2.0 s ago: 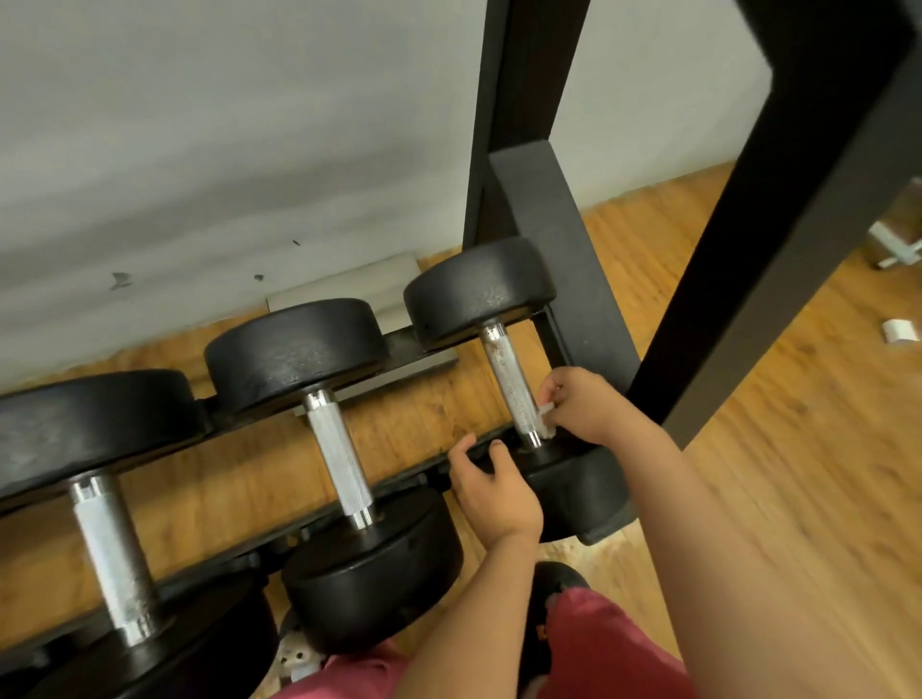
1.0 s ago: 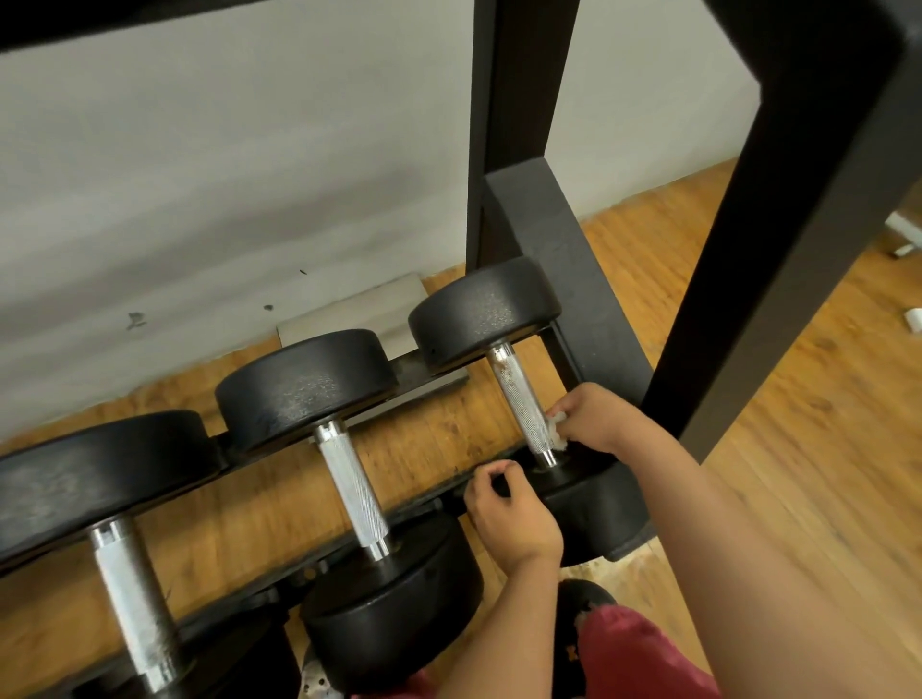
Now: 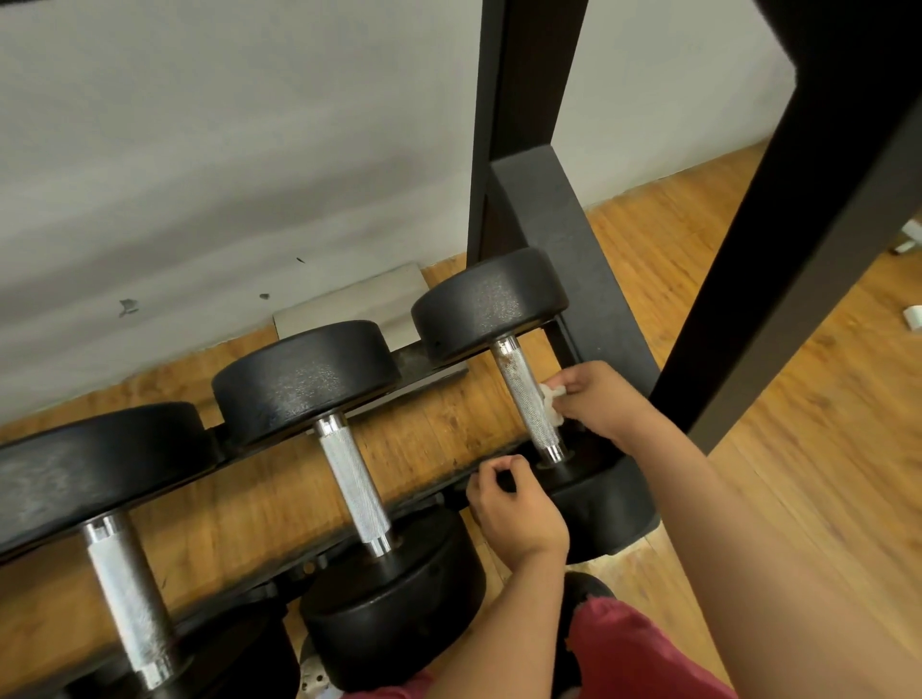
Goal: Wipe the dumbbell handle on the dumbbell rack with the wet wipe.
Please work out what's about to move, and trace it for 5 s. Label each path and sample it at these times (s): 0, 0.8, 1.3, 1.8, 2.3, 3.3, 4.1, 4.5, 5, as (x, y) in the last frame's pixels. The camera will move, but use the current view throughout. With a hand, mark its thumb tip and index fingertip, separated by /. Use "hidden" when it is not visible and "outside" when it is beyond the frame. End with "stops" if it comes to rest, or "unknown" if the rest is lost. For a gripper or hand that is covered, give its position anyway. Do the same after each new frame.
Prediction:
white wet wipe: (552, 402) (544, 381) (546, 383) (532, 356) (527, 345) (531, 373) (528, 372) (514, 358) (550, 438)
left hand: (513, 456)/(522, 458) (515, 457)/(522, 458) (514, 456)/(521, 457) (519, 455)/(523, 456) (519, 454)/(521, 456) (516, 454)/(521, 454) (518, 456)/(523, 457) (515, 456)/(520, 457) (507, 424)/(503, 420)
right hand: (561, 407)/(539, 398) (550, 388)/(532, 376) (542, 383)/(532, 380) (535, 353)/(523, 352) (527, 346)/(512, 361) (527, 375)/(525, 371) (521, 375)/(535, 365) (508, 360)/(524, 355) (552, 430)/(580, 440)

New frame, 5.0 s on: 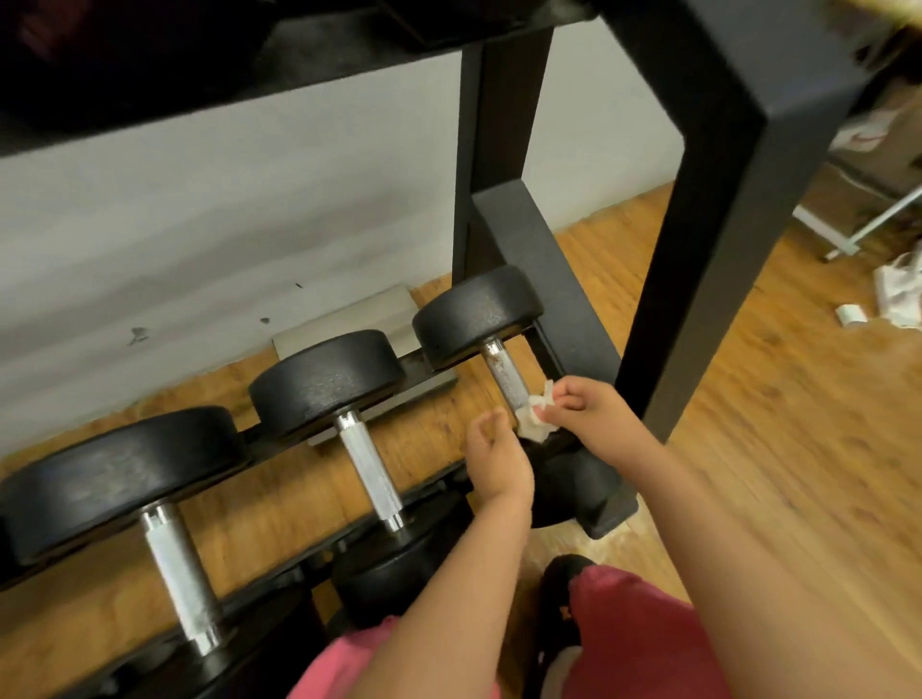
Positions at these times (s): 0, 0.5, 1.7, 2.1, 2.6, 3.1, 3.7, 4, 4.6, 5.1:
white wet wipe: (536, 417) (504, 427) (528, 436) (531, 441) (532, 439) (534, 436) (524, 427) (527, 430) (514, 410) (523, 417)
left hand: (500, 410)/(496, 410) (473, 417)/(466, 415) (544, 439)/(514, 427) (540, 441)/(531, 431) (541, 442)/(529, 435) (550, 436)/(533, 432) (537, 424)/(518, 414) (543, 424)/(525, 418) (528, 406)/(509, 397) (534, 408)/(518, 399)
right hand: (537, 412)/(560, 415) (570, 405)/(564, 386) (583, 402)/(576, 405) stops

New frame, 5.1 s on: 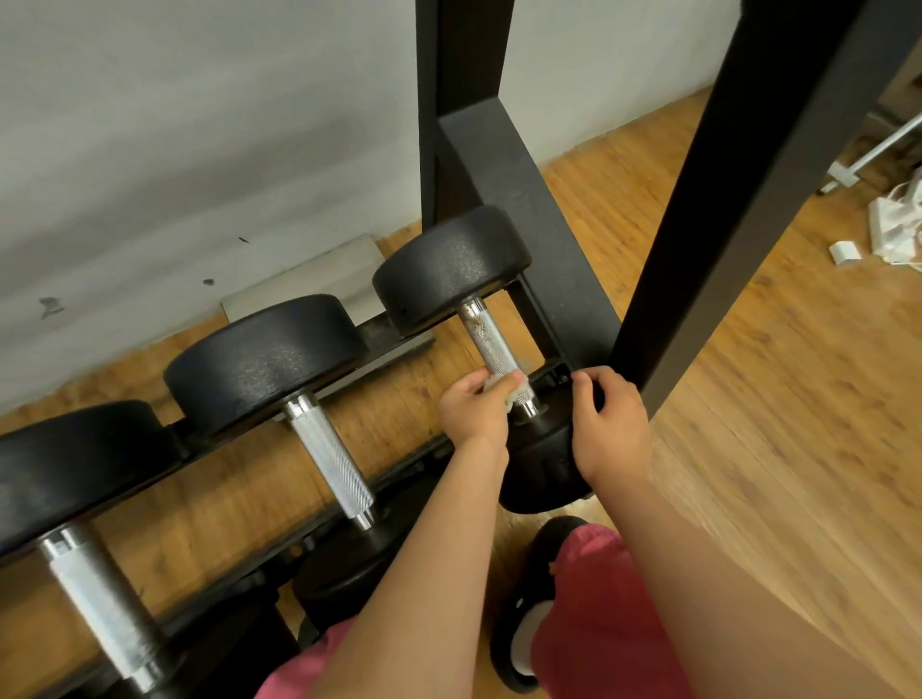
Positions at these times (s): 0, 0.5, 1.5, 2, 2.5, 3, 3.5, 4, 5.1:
white wet wipe: (509, 388) (494, 389) (515, 353) (498, 365) (503, 367) (496, 367) (474, 334) (480, 334) (469, 321)
left hand: (521, 377)/(501, 367) (513, 385)/(493, 375) (507, 361)/(498, 352) (494, 372)/(483, 358) (505, 369)/(491, 367) (511, 363)/(488, 355) (477, 332)/(460, 326) (489, 330)/(474, 338) (482, 319)/(466, 318)

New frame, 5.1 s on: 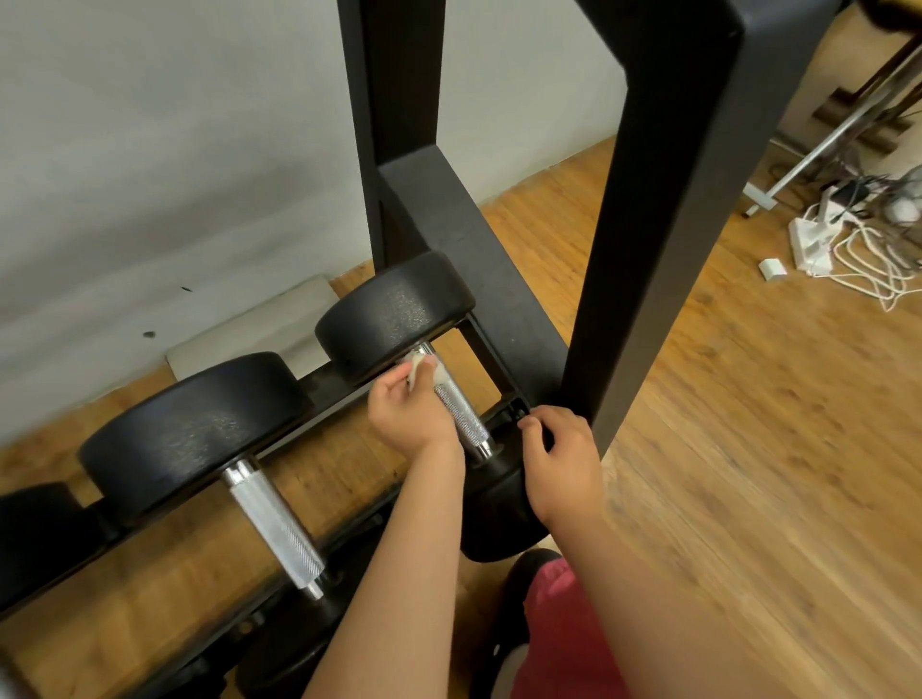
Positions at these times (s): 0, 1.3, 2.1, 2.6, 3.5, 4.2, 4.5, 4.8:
white wet wipe: (418, 366) (426, 356) (436, 383) (479, 436) (457, 425) (302, 512) outside hidden
left hand: (431, 364)/(415, 364) (422, 354)/(411, 362) (447, 383)/(429, 387) (469, 405)/(465, 434) (463, 417)/(457, 416) (303, 502)/(316, 493) outside unknown
right hand: (532, 415)/(520, 418) (533, 417)/(518, 419) (535, 416)/(519, 419) (531, 418)/(517, 423) (530, 416)/(515, 418) (432, 489)/(440, 478) (315, 680)/(324, 667) outside

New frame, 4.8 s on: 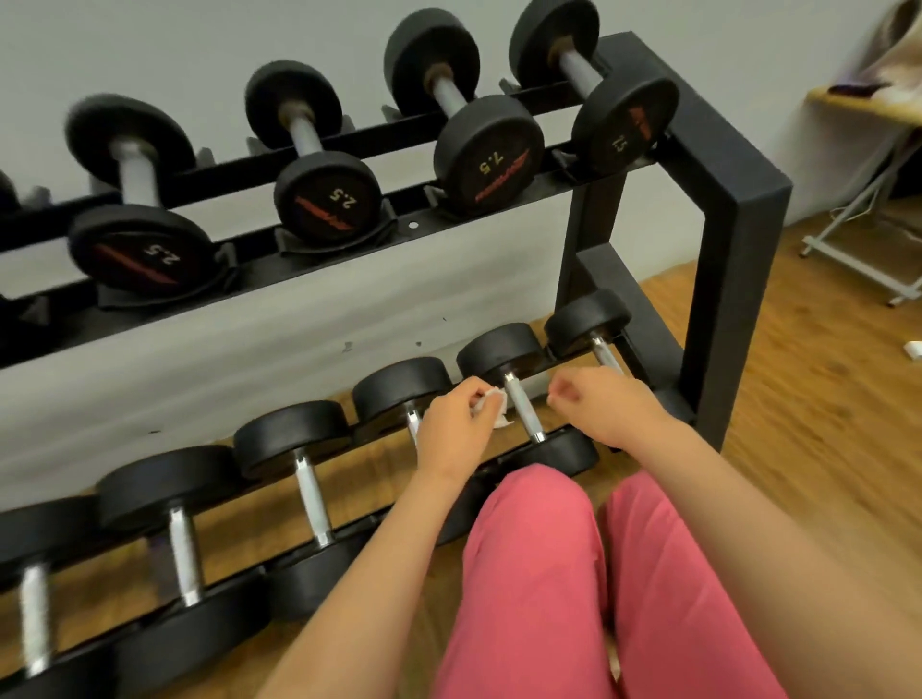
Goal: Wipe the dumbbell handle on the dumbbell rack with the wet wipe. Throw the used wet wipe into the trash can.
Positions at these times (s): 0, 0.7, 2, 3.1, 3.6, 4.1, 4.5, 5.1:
white wet wipe: (496, 405) (512, 392) (136, 318) outside outside outside hidden hidden
left hand: (498, 391)/(500, 395) (520, 400)/(514, 390) (154, 306)/(144, 320) outside outside outside unknown
right hand: (555, 389)/(557, 398) (560, 387)/(554, 385) (329, 271)/(339, 286) outside outside outside outside unknown

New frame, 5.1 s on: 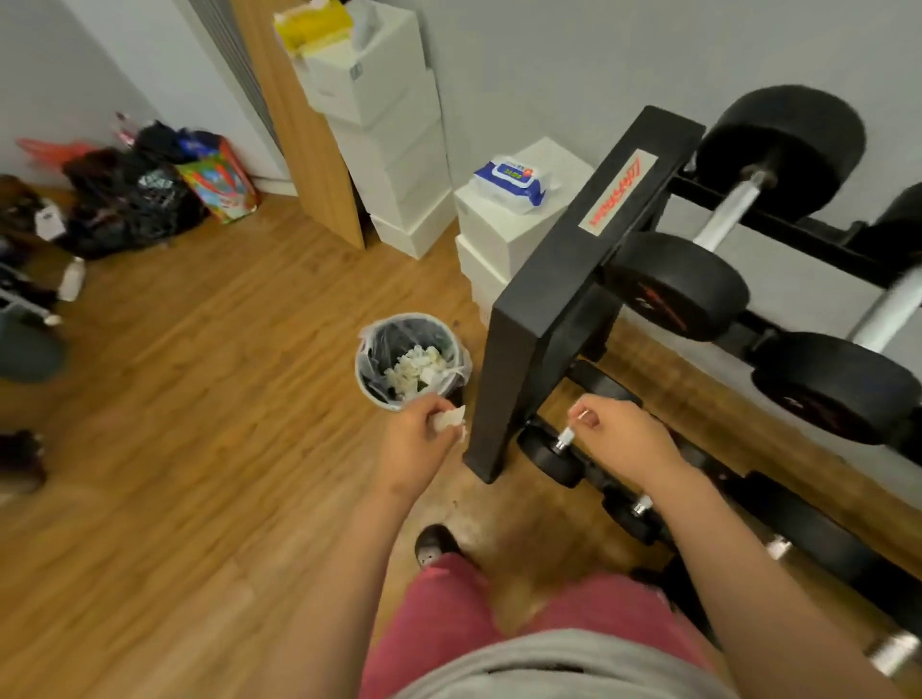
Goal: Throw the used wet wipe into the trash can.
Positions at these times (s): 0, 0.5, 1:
white wet wipe: (449, 419) (340, 324) hidden
left hand: (457, 430)/(455, 419) (344, 334)/(332, 317) (357, 320)/(364, 295)
right hand: (573, 414)/(571, 418) (455, 340)/(453, 343) (437, 328)/(443, 329)

